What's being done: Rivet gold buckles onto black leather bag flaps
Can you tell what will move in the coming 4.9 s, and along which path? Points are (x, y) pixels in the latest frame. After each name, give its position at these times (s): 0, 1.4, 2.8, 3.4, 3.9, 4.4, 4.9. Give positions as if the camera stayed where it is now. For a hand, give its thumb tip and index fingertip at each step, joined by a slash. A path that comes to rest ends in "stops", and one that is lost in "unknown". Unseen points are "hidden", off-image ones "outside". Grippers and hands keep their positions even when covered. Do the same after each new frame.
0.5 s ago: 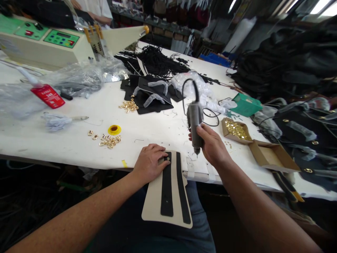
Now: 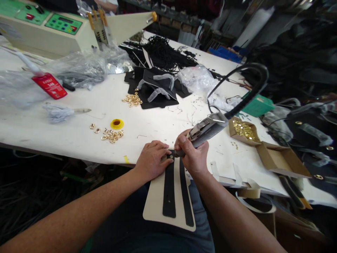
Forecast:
black leather bag flap with beige backing: (170, 191) (169, 191) (133, 210) (85, 201) (84, 204) (109, 197) (127, 204)
gray corded electric screwdriver: (203, 132) (182, 130) (193, 138) stops
small gold buckle: hidden hidden hidden (116, 134) (115, 142) (105, 198) (136, 208)
left hand: (170, 159)/(171, 154) (170, 159)/(171, 150) (121, 214)/(100, 191) (74, 198)/(90, 186) (67, 197)/(83, 180) (99, 208)/(107, 186) (126, 222)/(129, 197)
right hand: (179, 135)/(181, 144) (163, 139)/(176, 147) (148, 209)/(144, 192) (118, 134)/(120, 134) (113, 142)/(115, 144) (111, 198)/(107, 202) (139, 209)/(135, 216)

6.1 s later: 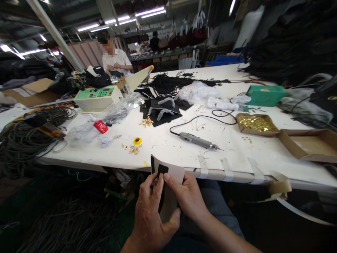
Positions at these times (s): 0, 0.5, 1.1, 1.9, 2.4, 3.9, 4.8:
black leather bag flap with beige backing: (168, 186) (181, 189) (179, 178) (182, 181) (182, 181) (179, 176) (179, 180)
left hand: (171, 201)/(163, 175) (176, 167)/(173, 163) (179, 155)/(178, 156) (177, 156)/(178, 156) stops
right hand: (165, 174)/(163, 176) (178, 158)/(176, 164) (179, 152)/(182, 155) (182, 154)/(181, 156) (182, 154)/(183, 156) (250, 151)/(248, 152) (244, 146)/(247, 149)

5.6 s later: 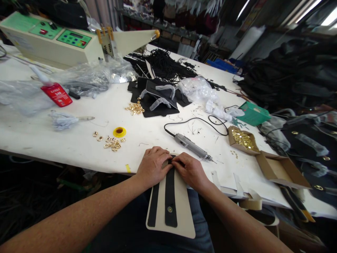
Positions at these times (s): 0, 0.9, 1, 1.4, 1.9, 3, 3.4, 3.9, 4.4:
gray corded electric screwdriver: (192, 146) (192, 146) (192, 146) (188, 145) (199, 137) (196, 143) (193, 143) (197, 143) (201, 141)
right hand: (174, 162)/(172, 164) (173, 162)/(174, 162) (174, 161)/(174, 163) (185, 153)/(184, 152) (204, 137)/(196, 137) (175, 146)/(179, 147) (173, 146)/(176, 152) (175, 147)/(180, 152) (178, 145)/(182, 150)

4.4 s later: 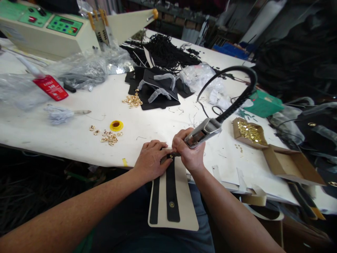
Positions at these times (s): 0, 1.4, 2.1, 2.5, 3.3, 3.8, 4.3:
black leather bag flap with beige backing: (172, 193) (177, 189) (178, 202) (178, 205) outside outside outside
gray corded electric screwdriver: (200, 134) (203, 121) (189, 137) stops
small gold buckle: hidden hidden hidden (173, 176) (166, 248) outside outside
left hand: (170, 159)/(172, 152) (171, 159)/(170, 145) (173, 169)/(171, 166) (172, 181)/(169, 182) (150, 247)/outside outside outside
right hand: (173, 138)/(179, 144) (191, 128)/(196, 127) (182, 169)/(182, 156) (180, 184)/(174, 184) outside outside outside

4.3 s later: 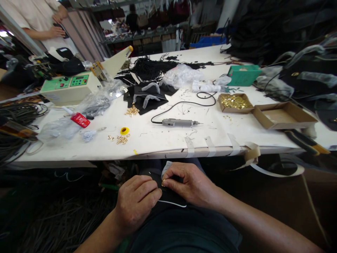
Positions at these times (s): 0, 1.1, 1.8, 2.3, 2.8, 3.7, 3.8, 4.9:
black leather bag flap with beige backing: (168, 195) (168, 171) (167, 156) (171, 158) (172, 161) (172, 164) stops
gray corded electric screwdriver: (179, 122) (179, 122) (179, 122) (179, 122) (179, 122) (176, 122) (174, 119) (169, 115)
small gold buckle: (163, 184) (162, 164) (164, 152) hidden hidden hidden hidden hidden
left hand: (157, 190)/(162, 193) (158, 169)/(161, 172) (162, 155)/(164, 151) (166, 143)/(163, 146) (165, 142)/(166, 137) (166, 145)/(166, 141) stops
right hand: (163, 182)/(165, 185) (169, 186)/(162, 166) (173, 155)/(164, 152) (169, 142)/(173, 146) (170, 139)/(173, 143) (177, 125)/(178, 119) (175, 121)/(175, 118) (153, 123)/(159, 128)

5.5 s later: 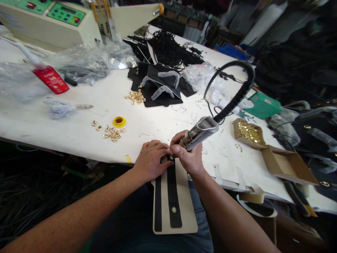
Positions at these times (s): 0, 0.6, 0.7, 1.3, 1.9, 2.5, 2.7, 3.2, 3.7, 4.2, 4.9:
black leather bag flap with beige backing: (173, 195) (175, 187) (176, 187) (175, 186) (176, 185) (177, 196) (176, 196) (175, 196) (175, 194) (175, 192) (176, 198)
gray corded electric screwdriver: (197, 135) (194, 135) (195, 135) (199, 133) (195, 133) (200, 133) (200, 133) (201, 136) (218, 130) (187, 136) (194, 139)
right hand: (172, 145)/(173, 144) (207, 134)/(180, 135) (208, 134)/(182, 136) (188, 131)/(182, 128) (215, 127)/(184, 127) (183, 139)/(182, 126) (176, 135)/(178, 135) (175, 141)/(178, 144) (190, 131)/(189, 129) (187, 140)/(187, 129) (173, 159)/(172, 160)

